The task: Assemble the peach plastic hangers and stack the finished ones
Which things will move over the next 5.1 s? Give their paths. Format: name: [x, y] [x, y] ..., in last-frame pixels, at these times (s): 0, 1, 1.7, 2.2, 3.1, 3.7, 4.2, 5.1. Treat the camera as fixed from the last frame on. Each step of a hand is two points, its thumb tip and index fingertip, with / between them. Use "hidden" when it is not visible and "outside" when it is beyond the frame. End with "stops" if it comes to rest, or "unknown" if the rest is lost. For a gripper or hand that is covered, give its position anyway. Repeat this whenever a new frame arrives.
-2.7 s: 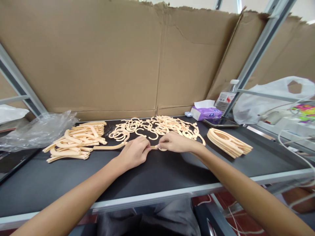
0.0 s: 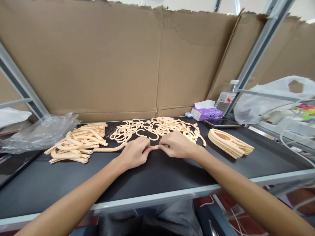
peach plastic folding hanger: [124, 146] [125, 129] [136, 117] [137, 118] [129, 115] [148, 121] [128, 121] [122, 134]
left hand: [150, 147]/[148, 151] [147, 141]/[152, 134] [136, 130]/[136, 123] [130, 127]/[130, 126] [138, 128]/[135, 130] [149, 137]/[141, 137] [146, 133]/[138, 137] [149, 136]/[144, 143]
right hand: [161, 146]/[164, 150] [160, 134]/[161, 136] [166, 128]/[166, 131] [170, 125]/[171, 126] [174, 122]/[173, 123] [174, 128]/[173, 130] [173, 129]/[171, 129] [173, 116]/[171, 118]

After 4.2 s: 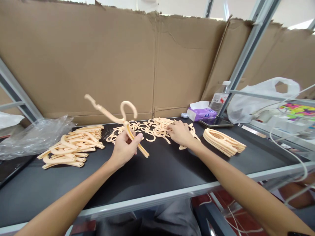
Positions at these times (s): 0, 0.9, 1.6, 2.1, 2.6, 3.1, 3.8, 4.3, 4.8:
peach plastic folding hanger: [125, 123] [119, 136] [119, 137] [119, 137] [119, 136] [120, 136] [125, 138] [123, 138] [118, 147]
peach hanger end piece: hidden [170, 119] [162, 123] [158, 133] [158, 137] [157, 135] [157, 137] [157, 136] [155, 139]
left hand: [143, 135]/[134, 139] [146, 137]/[141, 145] [146, 137]/[141, 143] [145, 136]/[141, 141] [145, 136]/[140, 141] [146, 137]/[143, 142] [148, 139]/[146, 148] [153, 157]/[155, 158] [146, 145]/[145, 147]
right hand: [169, 130]/[168, 130] [169, 117]/[167, 119] [162, 127]/[163, 121] [156, 133]/[158, 134] [154, 136]/[157, 141] [151, 144]/[153, 139] [150, 143]/[162, 144] [150, 143]/[165, 143] [147, 146]/[161, 145]

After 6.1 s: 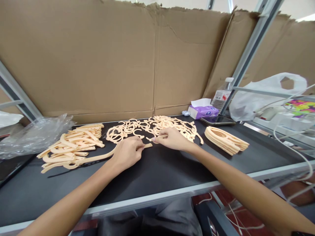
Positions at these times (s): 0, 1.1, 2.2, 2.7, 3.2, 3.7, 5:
peach hanger end piece: [156, 139] [157, 144] [156, 146] [156, 146] [156, 145] [156, 144] [154, 134]
left hand: [142, 146]/[145, 150] [144, 147]/[144, 150] [144, 149]/[143, 153] [143, 149]/[143, 152] [143, 149]/[142, 153] [143, 149]/[143, 152] [141, 141]/[142, 140]
right hand: [152, 139]/[165, 142] [152, 143]/[161, 146] [151, 145]/[159, 148] [151, 145]/[160, 148] [151, 145]/[159, 146] [151, 146]/[159, 146] [154, 133]/[161, 141]

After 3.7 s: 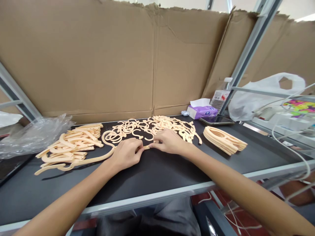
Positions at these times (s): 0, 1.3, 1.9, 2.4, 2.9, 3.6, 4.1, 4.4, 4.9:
peach plastic folding hanger: [114, 150] [111, 150] [114, 150] [114, 153] [122, 146] [140, 111] [146, 106] [148, 105] [145, 107]
peach hanger end piece: [155, 144] [153, 134] [153, 138] [155, 135] [154, 133] [164, 118] [169, 114] stops
left hand: [141, 148]/[141, 152] [139, 141]/[141, 140] [143, 144]/[147, 142] [144, 142]/[146, 141] [151, 155]/[153, 157] [144, 145]/[145, 147] [122, 119]/[115, 120] [128, 125]/[116, 120] [117, 116]/[115, 123]
right hand: [150, 146]/[158, 146] [152, 133]/[160, 141] [149, 138]/[147, 141] [148, 133]/[150, 138] [151, 130]/[151, 133] [165, 116]/[166, 119] [171, 114]/[172, 116] [171, 113]/[173, 116] [170, 115]/[171, 117]

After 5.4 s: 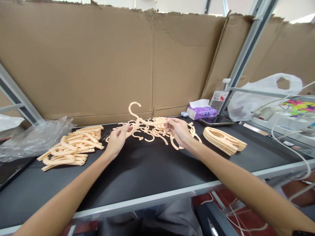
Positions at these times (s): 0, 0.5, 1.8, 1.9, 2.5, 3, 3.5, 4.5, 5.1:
peach plastic folding hanger: [139, 121] [139, 118] [144, 133] [144, 134] [144, 137] [144, 139] stops
peach hanger end piece: [164, 123] [163, 122] [165, 122] [164, 122] [163, 124] [159, 128] [153, 136] stops
left hand: [129, 124]/[133, 130] [124, 123]/[126, 132] [128, 129]/[126, 137] [128, 129]/[126, 139] [130, 126]/[127, 133] [133, 128]/[133, 127] [138, 134]/[133, 132] [138, 135]/[136, 132] [143, 140]/[140, 132]
right hand: [164, 118]/[166, 121] [165, 119]/[166, 121] [169, 111]/[167, 123] [168, 112]/[166, 124] [166, 114]/[165, 125] [160, 118]/[162, 130] [153, 128]/[157, 138] [149, 134]/[153, 138] [150, 133]/[154, 135]

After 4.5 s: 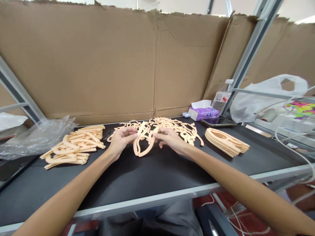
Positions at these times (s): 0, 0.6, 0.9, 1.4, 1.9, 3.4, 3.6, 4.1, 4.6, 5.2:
peach plastic folding hanger: [144, 142] [145, 142] [144, 141] [151, 156] [148, 153] [222, 136] stops
peach hanger end piece: [153, 136] [153, 136] [153, 137] [158, 159] [157, 161] hidden hidden hidden hidden hidden
left hand: [140, 135]/[137, 132] [144, 140]/[142, 132] [148, 151]/[143, 131] [142, 164]/[152, 144] [139, 154]/[148, 145] [140, 148]/[147, 142] [141, 148]/[147, 142] [140, 149]/[147, 142] [141, 148]/[147, 144] [136, 145]/[140, 145]
right hand: [151, 134]/[154, 138] [152, 134]/[155, 135] [150, 136]/[153, 136] [155, 132]/[155, 134] [146, 162]/[145, 144] [220, 137]/[226, 128] [219, 137]/[224, 129] [218, 136]/[224, 126] [204, 130]/[208, 117] [144, 153]/[143, 153]

